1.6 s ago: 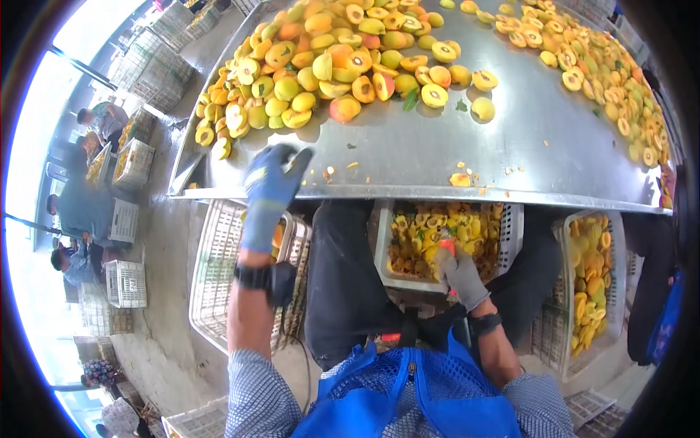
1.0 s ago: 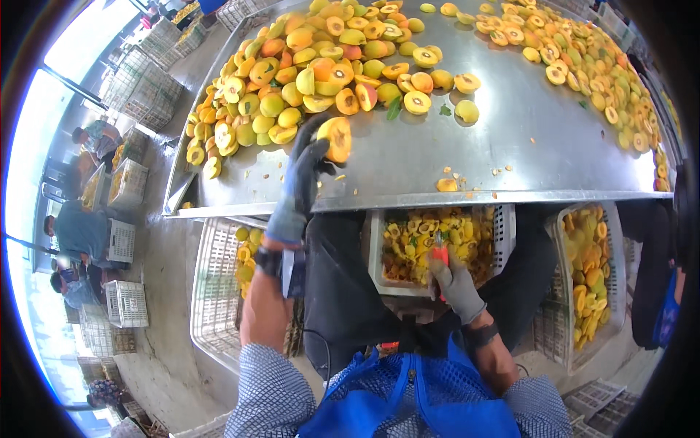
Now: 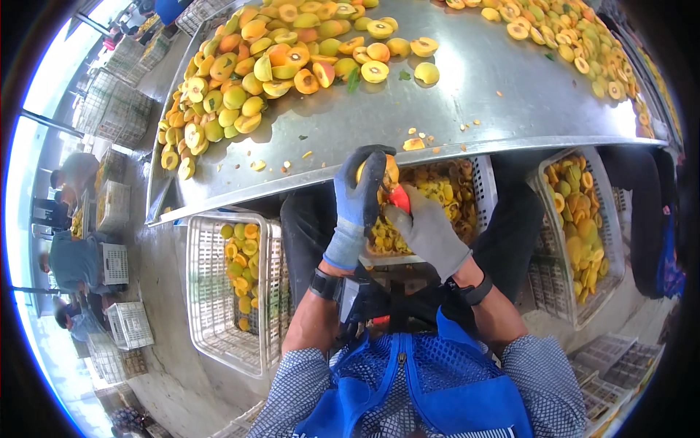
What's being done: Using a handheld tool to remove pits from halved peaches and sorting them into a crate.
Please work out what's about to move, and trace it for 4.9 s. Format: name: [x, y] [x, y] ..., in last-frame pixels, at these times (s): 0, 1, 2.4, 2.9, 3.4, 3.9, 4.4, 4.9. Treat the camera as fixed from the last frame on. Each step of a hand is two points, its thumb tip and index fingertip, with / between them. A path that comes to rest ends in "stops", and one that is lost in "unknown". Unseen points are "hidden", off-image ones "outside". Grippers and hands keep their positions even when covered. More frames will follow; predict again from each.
red-handled pitting tool: [399, 198] [429, 211] [386, 193] [394, 202] [390, 218] [403, 221] [432, 215] [416, 217]
red-blushed peach half: [382, 175] [313, 205] hidden hidden hidden hidden hidden hidden
yellow peach half: hidden hidden [373, 175] [380, 182] [386, 193] [395, 198] [381, 191] hidden
left hand: [379, 157]/[387, 153] [309, 188]/[317, 184] [356, 159]/[373, 153] [358, 164]/[378, 164] [398, 178]/[401, 184] [406, 177]/[420, 188] [342, 162]/[387, 169] [263, 131]/[246, 122]
right hand: [386, 209]/[398, 203] [433, 214]/[424, 239] [376, 206]/[378, 202] [383, 215]/[395, 210] [384, 226]/[384, 244] [412, 225]/[401, 251] [438, 220]/[427, 245] [413, 222]/[411, 240]

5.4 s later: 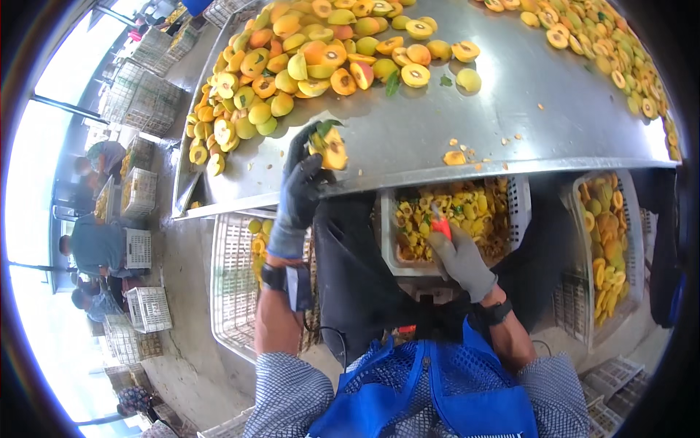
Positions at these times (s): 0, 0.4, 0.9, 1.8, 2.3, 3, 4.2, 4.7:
red-handled pitting tool: [441, 228] [440, 218] [438, 228] [425, 246] [431, 246] [456, 229] [433, 205] [433, 215]
yellow peach half with leaf: [328, 149] [402, 193] [412, 208] [415, 219] [431, 221] hidden hidden hidden
orange-red peach half: [362, 74] [362, 74] [362, 74] [362, 74] [362, 74] [362, 74] [404, 186] [421, 195]
left hand: [316, 156]/[315, 128] [404, 199]/[401, 166] [386, 185]/[415, 179] [433, 208]/[436, 213] [440, 205]/[446, 213] [305, 171]/[294, 166] [393, 167]/[399, 161] [413, 169]/[429, 172]
right hand: [432, 239]/[432, 243] [427, 233]/[426, 223] [426, 242]/[432, 234] [418, 255]/[417, 266] [441, 251]/[431, 279] [453, 235]/[449, 254] [419, 223]/[431, 210] [422, 228]/[435, 219]

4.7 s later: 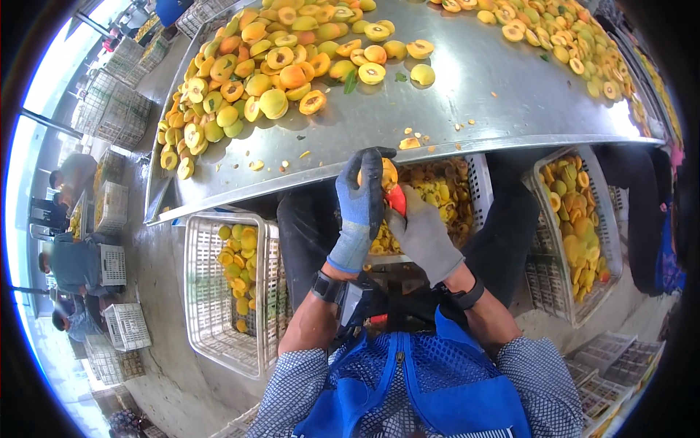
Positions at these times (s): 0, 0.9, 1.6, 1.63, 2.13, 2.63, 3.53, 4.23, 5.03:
red-handled pitting tool: [396, 198] [444, 202] [420, 203] [419, 197] [399, 189] [401, 192] [406, 208] [423, 215] [421, 218]
orange peach half: [313, 102] [313, 102] [328, 116] [331, 120] [371, 168] [380, 178] [398, 186] [357, 185] hidden
left hand: [372, 152]/[388, 156] [269, 199]/[258, 194] [337, 121]/[328, 107] [342, 124]/[333, 109] [344, 151]/[374, 145] [360, 148]/[386, 161] [395, 155]/[408, 174] [327, 156]/[361, 168] [279, 109]/[282, 97]
right hand: [386, 211]/[398, 202] [442, 202]/[432, 223] [411, 215]/[410, 225] [411, 208]/[409, 217] [389, 199]/[387, 198] [394, 207]/[410, 191] [396, 218]/[401, 216] [432, 220]/[423, 246] [413, 223]/[412, 233]

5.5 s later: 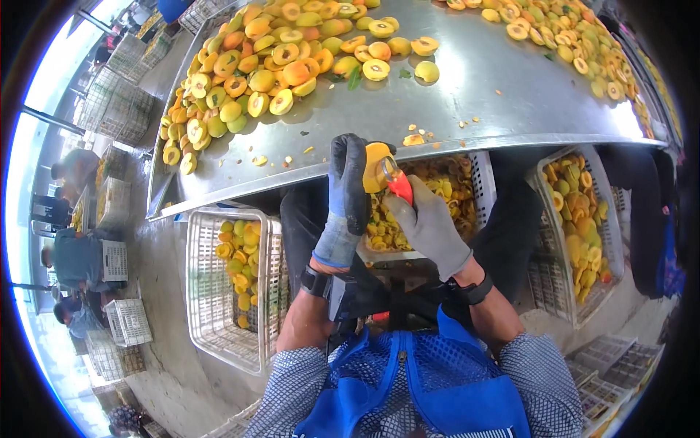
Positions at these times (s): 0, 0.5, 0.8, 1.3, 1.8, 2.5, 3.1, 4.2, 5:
red-handled pitting tool: [399, 185] [400, 198] [396, 202] [401, 203] [399, 205] [399, 206] [420, 202] [433, 210] [425, 215]
pale yellow peach half: [376, 166] [388, 172] [390, 176] [391, 176] [390, 173] [389, 174] [413, 165] [425, 175] [367, 183]
left hand: [349, 142]/[364, 143] [385, 145]/[395, 153] [396, 149]/[400, 158] [399, 155]/[404, 157] [402, 153]/[406, 160] [407, 161]/[403, 158] [437, 164]/[429, 163] [450, 172]/[448, 171] [339, 156]/[365, 163]
right hand: [389, 202]/[397, 193] [388, 210]/[398, 201] [385, 212]/[388, 209] [393, 210]/[390, 217] [390, 210]/[387, 219] [390, 214]/[390, 228] [413, 205]/[408, 222] [426, 217]/[418, 235] [418, 221]/[416, 240]

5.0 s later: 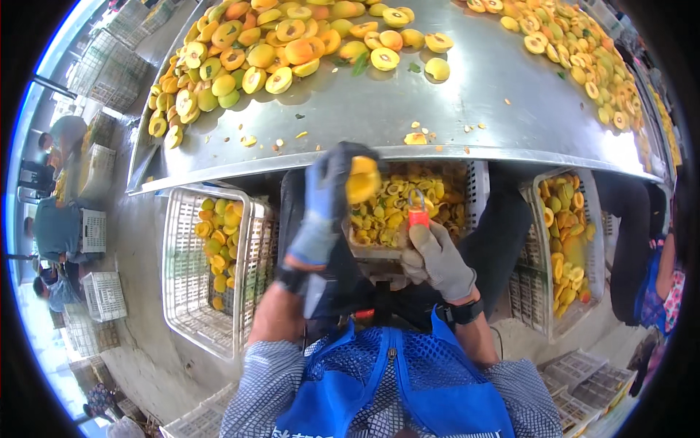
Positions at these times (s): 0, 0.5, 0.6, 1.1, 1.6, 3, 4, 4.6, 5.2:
red-handled pitting tool: [418, 219] [412, 216] [405, 222] [399, 201] [394, 195] [441, 221] [392, 235] [408, 226] [438, 222]
yellow peach half: [279, 80] [279, 80] [274, 81] [327, 128] [377, 170] [436, 190] [177, 260] [205, 278] hidden
left hand: [336, 147]/[362, 158] [269, 97]/[250, 94] [282, 85]/[264, 77] [334, 124]/[322, 107] [354, 145]/[379, 145] [423, 154]/[438, 170] [184, 246]/[179, 256] [215, 271]/[205, 271] [306, 231]/[306, 224]
right hand: [410, 225]/[405, 243] [407, 226]/[404, 235] [403, 232]/[400, 238] [393, 215]/[391, 206] [386, 210]/[393, 200] [448, 230]/[429, 251] [385, 247]/[382, 247] [404, 237]/[408, 244] [429, 229]/[435, 241]

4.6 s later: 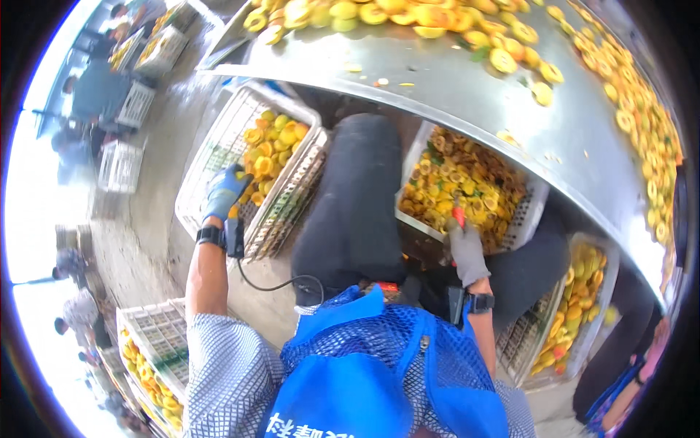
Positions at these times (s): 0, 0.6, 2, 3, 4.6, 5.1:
red-handled pitting tool: [458, 216] [485, 226] [454, 219] [469, 178] [466, 192] [452, 196]
orange-yellow peach half: hidden hidden [439, 17] [445, 156] [454, 164] [455, 172]
left hand: [253, 173]/[242, 170] [355, 177]/[358, 171] [444, 25]/[437, 3] [430, 126]/[458, 132] [442, 127]/[462, 148] [467, 132]/[461, 167]
right hand: [450, 224]/[448, 232] [475, 228]/[473, 242] [448, 223]/[444, 236] [453, 182]/[463, 175] [451, 194]/[463, 191] [446, 203]/[460, 197]

